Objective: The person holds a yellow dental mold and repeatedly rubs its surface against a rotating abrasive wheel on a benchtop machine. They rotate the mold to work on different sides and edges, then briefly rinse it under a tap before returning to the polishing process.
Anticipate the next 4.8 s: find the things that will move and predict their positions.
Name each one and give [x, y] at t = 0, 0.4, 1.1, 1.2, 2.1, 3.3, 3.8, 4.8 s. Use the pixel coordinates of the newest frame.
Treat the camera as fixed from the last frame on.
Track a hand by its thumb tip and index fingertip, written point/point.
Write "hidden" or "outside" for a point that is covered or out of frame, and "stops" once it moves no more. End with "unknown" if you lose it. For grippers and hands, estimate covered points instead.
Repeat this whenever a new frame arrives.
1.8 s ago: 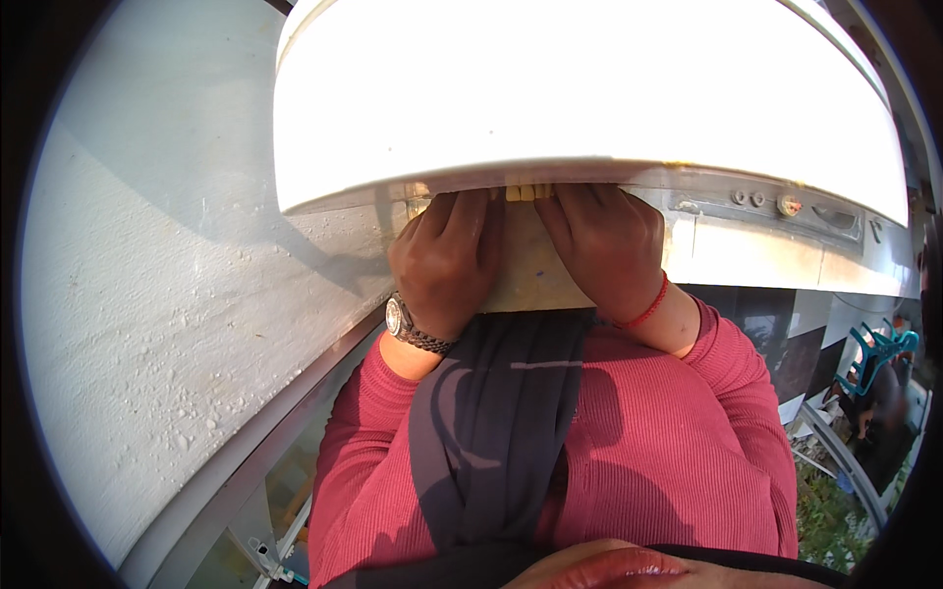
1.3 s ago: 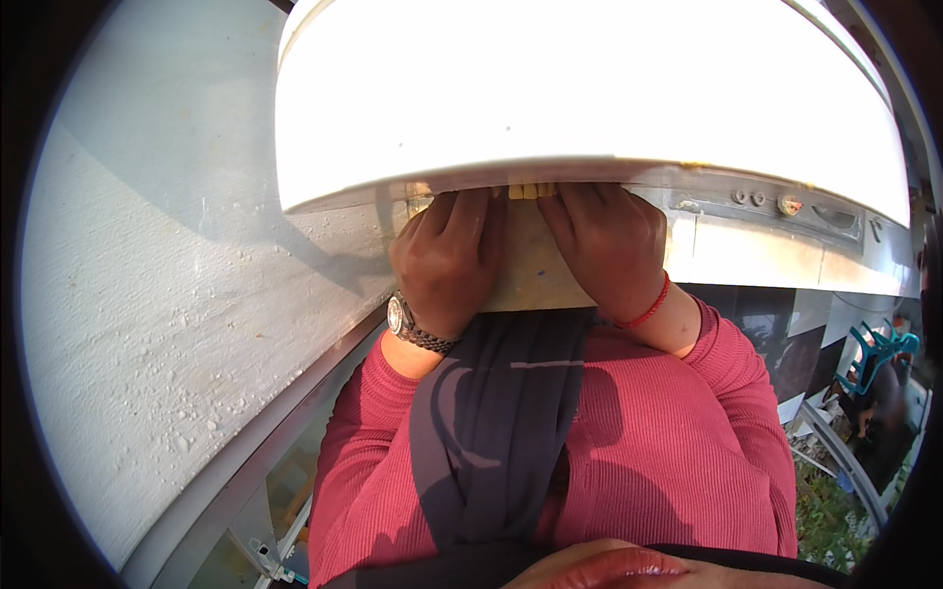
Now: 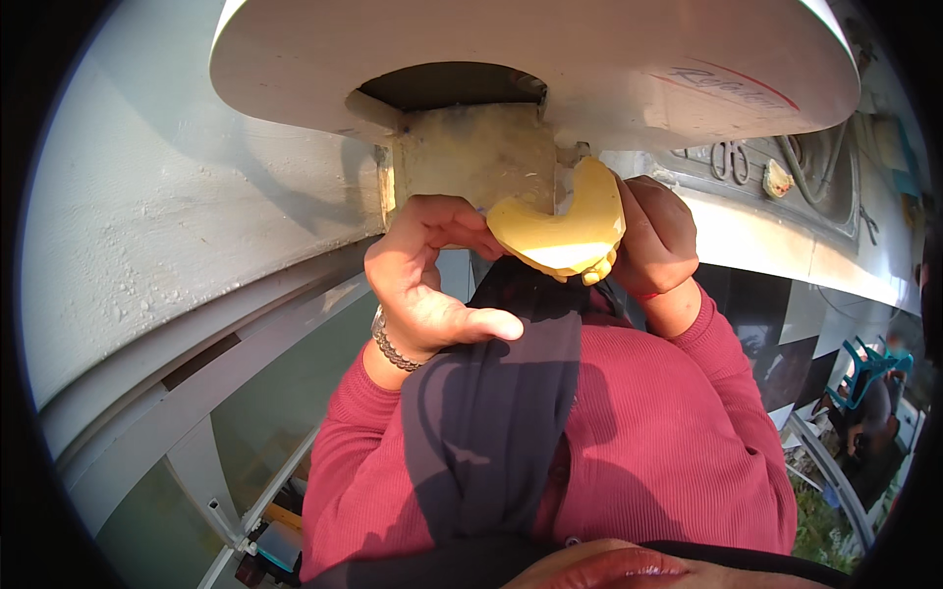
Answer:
yellow horseshoe-shaped dental mold: [563, 236] [702, 258] [749, 229] [741, 220] [695, 211] [753, 227] [758, 230] [821, 236]
left hand: [527, 337]/[473, 216] [698, 295]/[700, 238] [746, 249]/[747, 216] [744, 239]/[741, 211] [675, 235]/[685, 203] [630, 223]/[634, 208] [661, 238]/[673, 219] [836, 249]/[834, 219]
right hand: [592, 210]/[598, 176] [706, 225]/[717, 200] [768, 212]/[757, 203] [759, 224]/[744, 204] [702, 232]/[702, 216] [776, 235]/[754, 213] [804, 258]/[735, 204] [840, 220]/[803, 219]

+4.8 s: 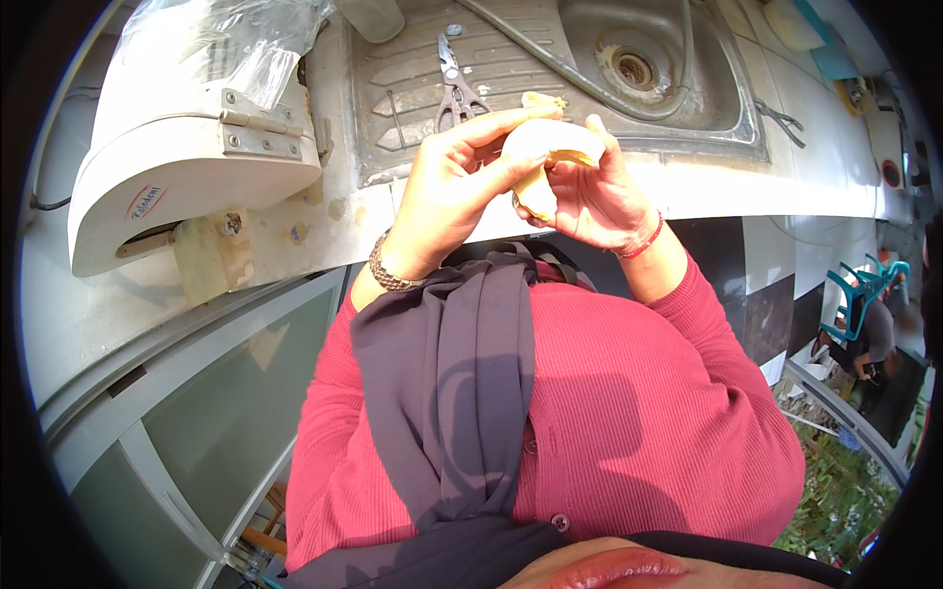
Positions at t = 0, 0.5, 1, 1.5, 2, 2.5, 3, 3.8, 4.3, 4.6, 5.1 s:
yellow horseshoe-shaped dental mold: [542, 150] [560, 145] [498, 149] [203, 275] [195, 262] [196, 242] [203, 241] [200, 228] stops
left hand: [542, 156]/[551, 115] [552, 131]/[566, 109] [406, 141]/[451, 113] [223, 328]/[186, 276] [198, 279]/[178, 258] [190, 256]/[178, 261] [200, 252]/[190, 258] [194, 240]/[185, 237] [194, 241]/[183, 227] stops
right hand: [605, 110]/[511, 144] [621, 106]/[521, 140] [560, 90]/[454, 143] [233, 308]/[187, 231] [213, 256]/[195, 247] [220, 242]/[213, 242] [225, 244]/[216, 234] [213, 228]/[205, 213] stops

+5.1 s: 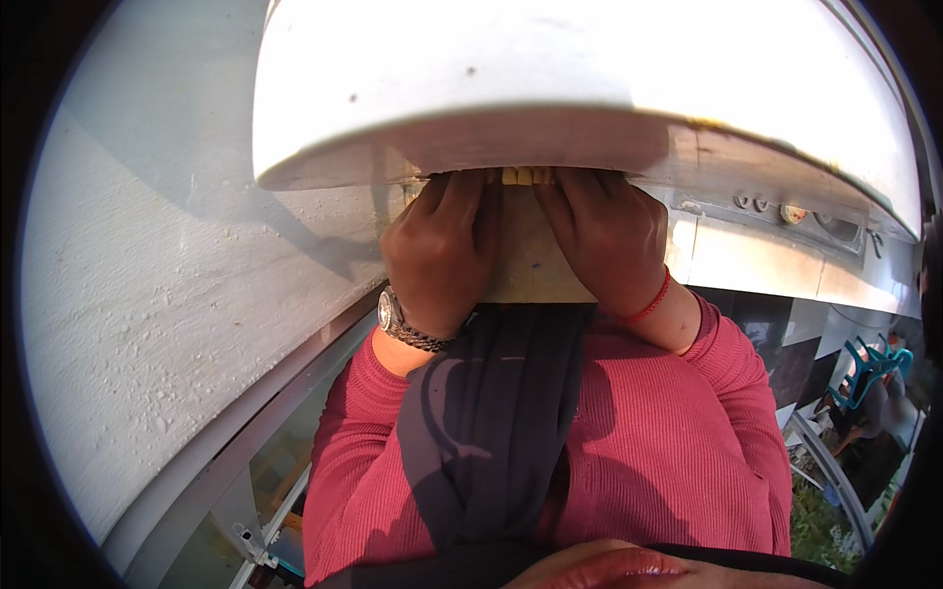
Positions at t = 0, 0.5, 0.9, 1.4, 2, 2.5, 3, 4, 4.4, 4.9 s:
yellow horseshoe-shaped dental mold: [522, 177] [521, 175] [520, 171] [602, 309] [790, 268] [800, 245] [795, 220] [852, 200] stops
left hand: [491, 184]/[485, 156] [480, 189]/[481, 155] [492, 183]/[482, 174] [601, 349]/[555, 273] [774, 293]/[785, 268] [795, 273]/[793, 251] [802, 210]/[786, 211] [853, 188]/[859, 169] [849, 186]/[851, 178] [858, 189]/[852, 183]
right hand: [542, 183]/[551, 160] [542, 186]/[552, 157] [544, 185]/[553, 163] [621, 279]/[634, 268] [787, 301]/[796, 251] [834, 205]/[812, 211] unknown

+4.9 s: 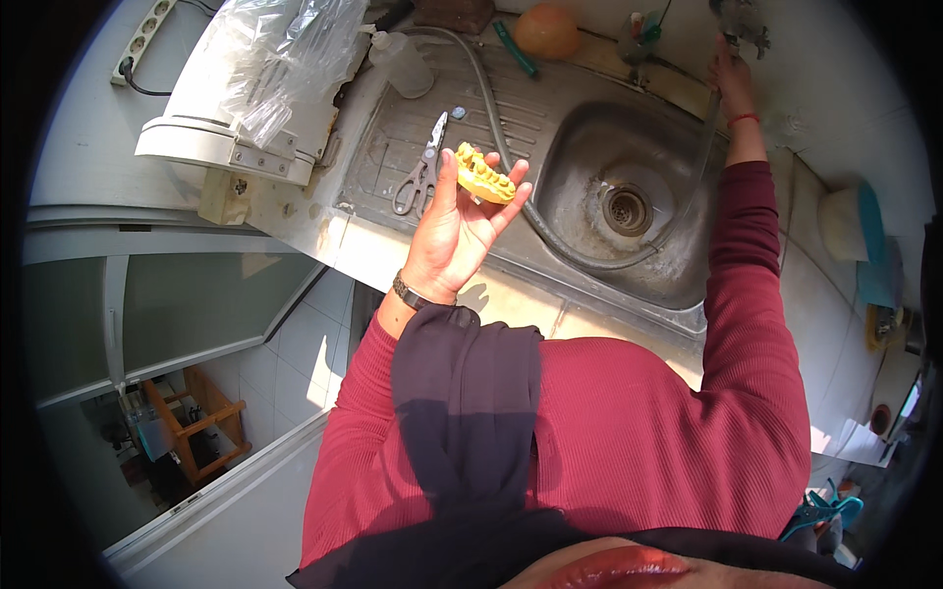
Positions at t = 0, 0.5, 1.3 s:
yellow horseshoe-shaped dental mold: [483, 175] [451, 195] [260, 277]
grey water hose: [536, 224] [534, 221] [409, 207]
left hand: [439, 151]/[482, 156] [410, 175]/[453, 171] [237, 271]/[260, 244]
right hand: [715, 35]/[718, 60] [698, 75]/[705, 85] outside

